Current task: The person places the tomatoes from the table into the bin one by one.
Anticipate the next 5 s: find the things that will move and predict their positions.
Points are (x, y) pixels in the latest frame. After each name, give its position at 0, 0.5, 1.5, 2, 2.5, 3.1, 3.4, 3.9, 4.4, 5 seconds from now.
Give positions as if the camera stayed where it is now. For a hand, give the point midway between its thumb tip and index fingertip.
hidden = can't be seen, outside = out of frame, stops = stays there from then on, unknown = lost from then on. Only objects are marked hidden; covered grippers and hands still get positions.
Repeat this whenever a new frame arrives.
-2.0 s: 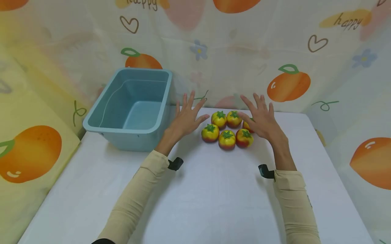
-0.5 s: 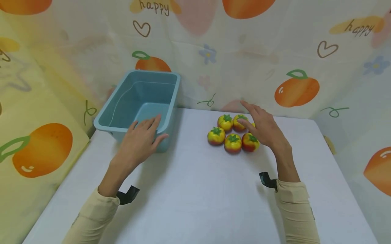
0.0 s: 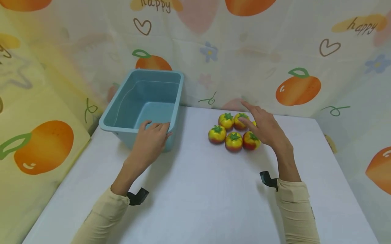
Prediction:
light blue plastic bin: (145, 108) (162, 110) (177, 111) stops
red and yellow tomato: (217, 135) (217, 135) (217, 135) (217, 135) (217, 135) (217, 135) (217, 135) (215, 132) (215, 133) (218, 124)
left hand: (167, 130) (183, 133) (198, 135) (163, 122) (154, 114) (152, 112) (151, 112) stops
right hand: (236, 111) (238, 111) (235, 111) (227, 111) (223, 110) (217, 115) (213, 122) (209, 133) (209, 134) (214, 124)

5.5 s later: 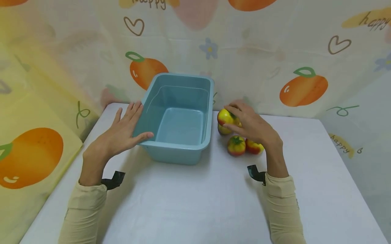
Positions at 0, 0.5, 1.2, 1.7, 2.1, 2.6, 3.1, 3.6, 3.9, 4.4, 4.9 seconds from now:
red and yellow tomato: (227, 118) (221, 110) (189, 132) (189, 126) stops
right hand: (219, 119) (217, 110) (187, 125) (203, 112) (211, 105) (219, 101) (218, 101) (217, 106) (214, 116) (214, 124) (216, 126)

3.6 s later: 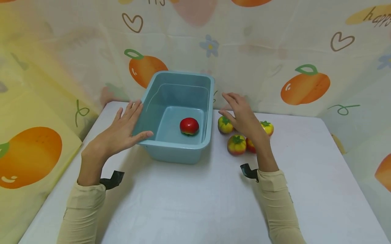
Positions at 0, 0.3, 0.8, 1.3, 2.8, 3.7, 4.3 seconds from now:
red and yellow tomato: (225, 125) (225, 125) (223, 124) (224, 125) (229, 116) (222, 111) (197, 122)
right hand: (217, 105) (214, 115) (214, 122) (217, 124) (221, 118) (216, 115) (196, 120)

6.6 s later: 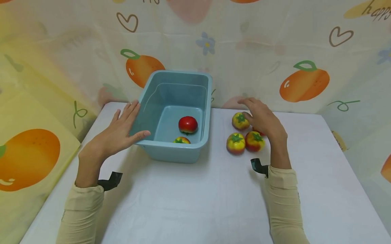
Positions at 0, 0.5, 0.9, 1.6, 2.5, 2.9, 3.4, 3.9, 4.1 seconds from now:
red and yellow tomato: (240, 121) (240, 121) (240, 121) (241, 118) (237, 103) (232, 102) (228, 102) (208, 102) (191, 120)
right hand: (236, 110) (235, 118) (234, 120) (234, 120) (231, 106) (228, 107) (224, 109) (205, 110) (190, 117)

